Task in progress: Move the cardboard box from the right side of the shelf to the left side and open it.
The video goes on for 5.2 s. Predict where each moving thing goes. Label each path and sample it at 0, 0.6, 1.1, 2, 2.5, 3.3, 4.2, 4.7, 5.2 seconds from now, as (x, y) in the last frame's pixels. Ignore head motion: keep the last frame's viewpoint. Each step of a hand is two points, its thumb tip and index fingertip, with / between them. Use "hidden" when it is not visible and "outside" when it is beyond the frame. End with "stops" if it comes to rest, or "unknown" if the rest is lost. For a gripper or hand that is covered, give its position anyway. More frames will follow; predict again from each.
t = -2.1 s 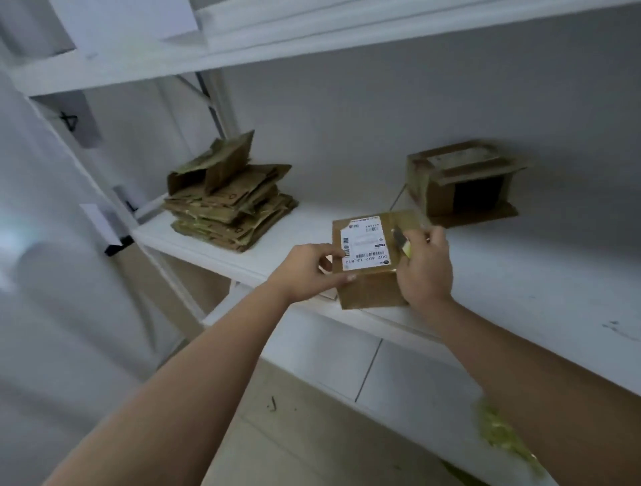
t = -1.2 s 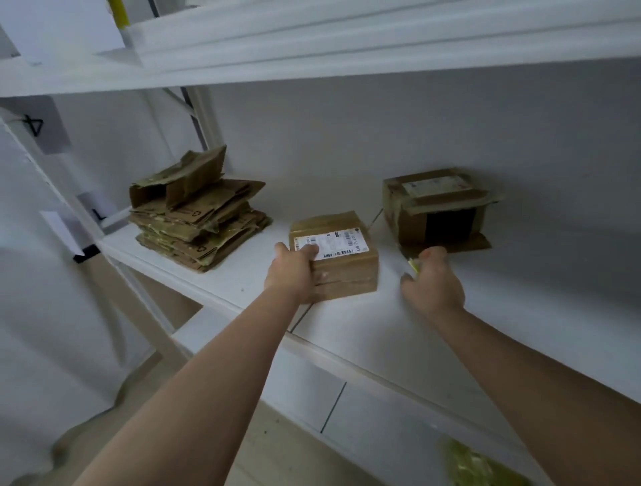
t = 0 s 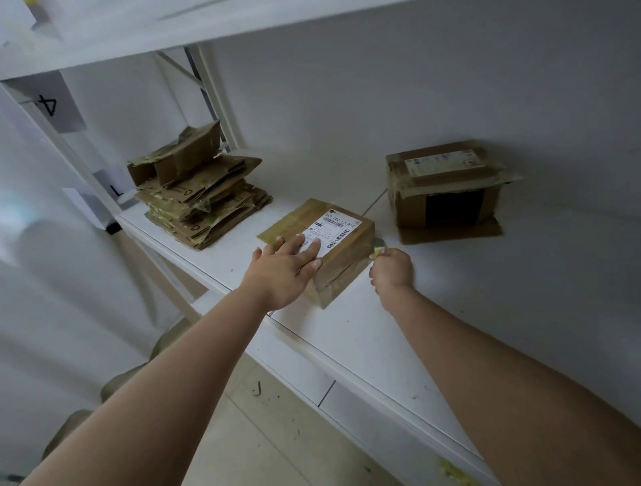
yellow utility knife: (378, 252) (352, 275) (328, 305) (357, 291) (331, 292) (328, 297) (386, 273) (381, 284) (381, 275)
left hand: (316, 258)/(319, 237) (318, 257)/(318, 237) (325, 257)/(320, 241) (304, 271)/(294, 261) (302, 271)/(298, 254) (302, 277)/(298, 252) (295, 276)/(297, 244) (296, 277)/(296, 245) (287, 261)/(288, 239)
right hand: (381, 255)/(373, 256) (358, 281)/(350, 281) (332, 309)/(325, 313) (366, 296)/(365, 291) (342, 296)/(327, 274) (341, 299)/(327, 288) (388, 272)/(393, 278) (394, 287)/(393, 288) (397, 289)/(393, 281)

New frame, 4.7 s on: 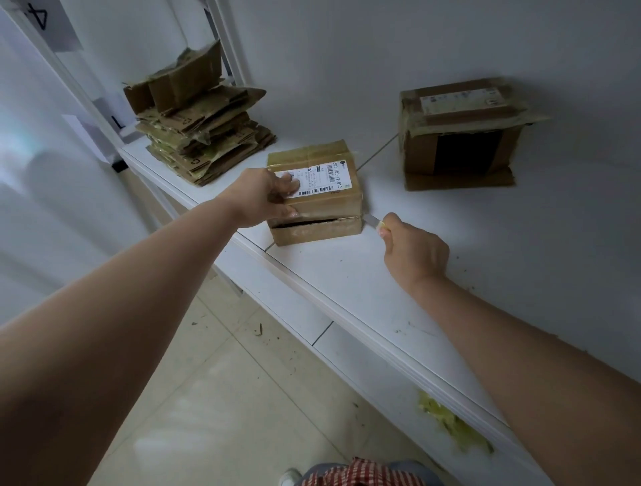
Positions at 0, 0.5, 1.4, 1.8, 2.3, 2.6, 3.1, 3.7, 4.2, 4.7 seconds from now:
small cardboard box with white label: (316, 192) (312, 186) (312, 181) (313, 182) (316, 175) (322, 178) (328, 197) (325, 197) stops
yellow utility knife: (379, 225) (380, 217) (363, 221) (361, 221) (361, 232) (374, 225) (341, 262) (327, 254) (353, 251) (349, 218)
left hand: (292, 212)/(295, 180) (282, 193)/(287, 173) (324, 190)/(306, 181) (325, 192)/(306, 179) (361, 184)/(316, 198) (338, 191)/(315, 202) (290, 222)/(303, 185) (290, 222)/(302, 185) (312, 233)/(300, 207) (308, 234)/(302, 193)
right hand: (391, 229)/(391, 231) (395, 232)/(392, 224) (367, 232)/(370, 223) (368, 232)/(370, 224) (372, 243)/(368, 230) (379, 235)/(384, 230) (354, 251)/(343, 246) (344, 259)/(330, 256) (365, 247)/(351, 232) (361, 225)/(353, 194)

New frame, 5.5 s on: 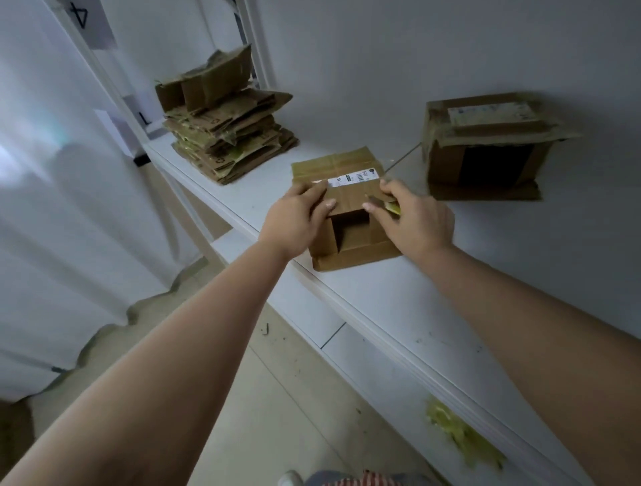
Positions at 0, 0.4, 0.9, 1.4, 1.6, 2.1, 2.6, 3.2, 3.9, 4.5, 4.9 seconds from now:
small cardboard box with white label: (348, 207) (350, 209) (337, 210) (325, 230) (326, 222) (330, 228) (328, 235) (327, 229) (291, 149) (173, 42) (182, 51)
yellow utility knife: (389, 206) (386, 212) (388, 218) (360, 248) (380, 201) (347, 221) (343, 232) (364, 224) (336, 150) (217, 19) (217, 24)
left hand: (335, 200)/(326, 182) (340, 222)/(328, 185) (295, 247)/(303, 185) (296, 249)/(278, 266) (300, 216)/(270, 239) (332, 222)/(316, 190) (327, 232)/(313, 200) (323, 229)/(277, 205) (271, 152)/(234, 95) (150, 34)/(140, 16) (158, 40)/(157, 28)
right hand: (369, 204)/(384, 183) (374, 215)/(387, 189) (391, 230)/(380, 185) (330, 254)/(339, 242) (368, 193)/(368, 190) (329, 219)/(343, 185) (328, 229)/(344, 196) (370, 216)/(378, 205) (339, 163)/(359, 137) (208, 20)/(222, 12) (210, 28)/(222, 23)

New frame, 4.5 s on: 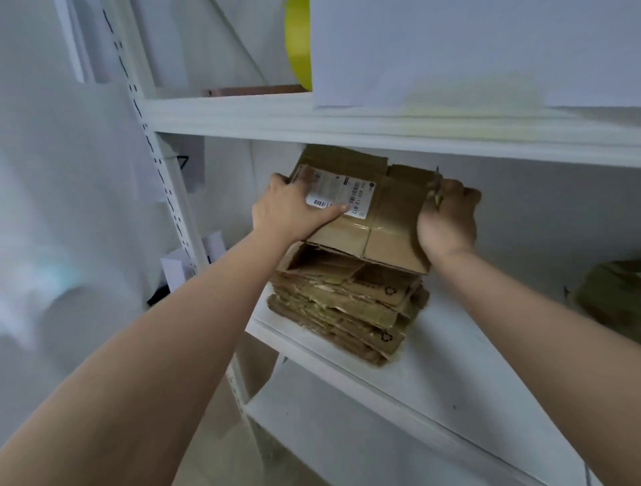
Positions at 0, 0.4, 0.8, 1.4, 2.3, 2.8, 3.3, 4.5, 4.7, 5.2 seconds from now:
small cardboard box with white label: (363, 208) (340, 210) (363, 257) (368, 275) (365, 270) (358, 269) (360, 247) (355, 235) stops
taped cardboard box with red-marked label: (611, 296) (611, 296) (611, 296) (611, 296) (611, 296) (611, 296) (611, 296) (611, 296) outside (615, 319)
yellow utility knife: (438, 192) (391, 188) (382, 252) (381, 270) (399, 269) (427, 291) (459, 294) outside outside outside
left hand: (347, 202)/(311, 177) (316, 198)/(293, 182) (346, 249)/(329, 223) (352, 266)/(350, 242) (361, 272)/(357, 240) (398, 299)/(398, 267) (402, 267)/(401, 236) outside outside outside
right hand: (432, 194)/(437, 186) (387, 192)/(392, 186) (377, 253)/(383, 231) (375, 271)/(383, 249) (400, 274)/(399, 257) (427, 296)/(423, 277) (454, 301)/(452, 294) outside outside outside

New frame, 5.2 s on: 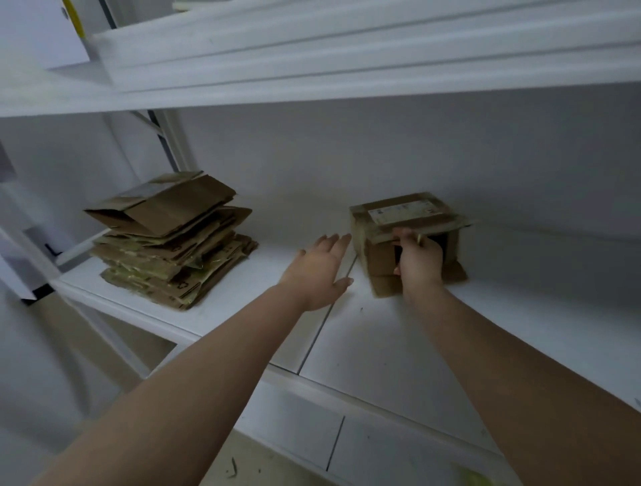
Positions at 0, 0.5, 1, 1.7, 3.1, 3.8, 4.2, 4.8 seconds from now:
taped cardboard box with red-marked label: (408, 240) (321, 278) (321, 288) (288, 287) (324, 281) (327, 283) (326, 280) (330, 278)
yellow utility knife: (420, 238) (336, 288) (411, 297) (466, 296) (422, 296) (415, 279) (392, 317) (405, 313)
left hand: (350, 276)/(346, 230) (305, 301)/(254, 259) (239, 315)/(269, 275) (366, 280)/(327, 255) (371, 311)/(364, 272) (371, 289)/(373, 268) (371, 291)/(373, 267) (370, 323)/(372, 272)
right hand: (406, 228)/(393, 236) (317, 281)/(294, 287) (398, 297)/(378, 303) (449, 303)/(448, 311) (427, 309)/(415, 301) (418, 291)/(406, 291) (396, 324)/(394, 328) (414, 314)/(412, 319)

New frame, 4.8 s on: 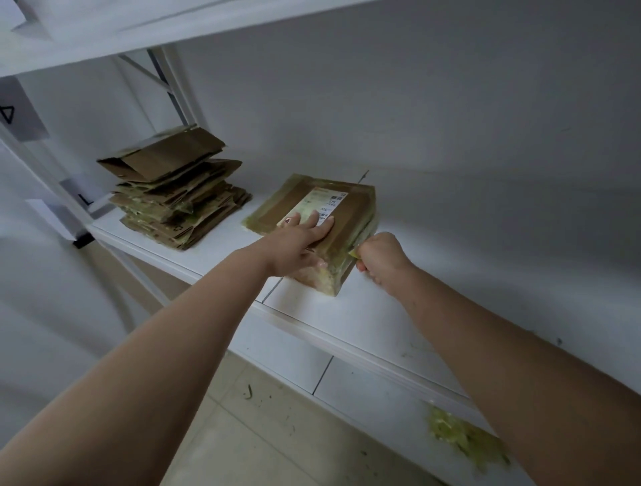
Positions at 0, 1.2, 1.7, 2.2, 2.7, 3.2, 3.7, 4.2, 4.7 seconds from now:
taped cardboard box with red-marked label: (316, 228) (332, 223) (331, 223) (333, 221) (336, 228) (322, 229) stops
yellow utility knife: (355, 253) (399, 273) (395, 263) (391, 274) (405, 272) (402, 260) (388, 255) (393, 250) (389, 253)
left hand: (321, 260)/(329, 216) (354, 231)/(359, 200) (357, 236)/(359, 201) (382, 235)/(352, 213) (345, 250)/(338, 220) (339, 250)/(334, 216) (324, 244)/(333, 213) stops
right hand: (365, 255)/(359, 259) (399, 283)/(403, 276) (395, 269)/(400, 265) (400, 288)/(398, 270) (406, 279)/(412, 275) (405, 262)/(406, 260) (398, 260)/(398, 256) (400, 253)/(399, 250) (395, 257)/(395, 253)

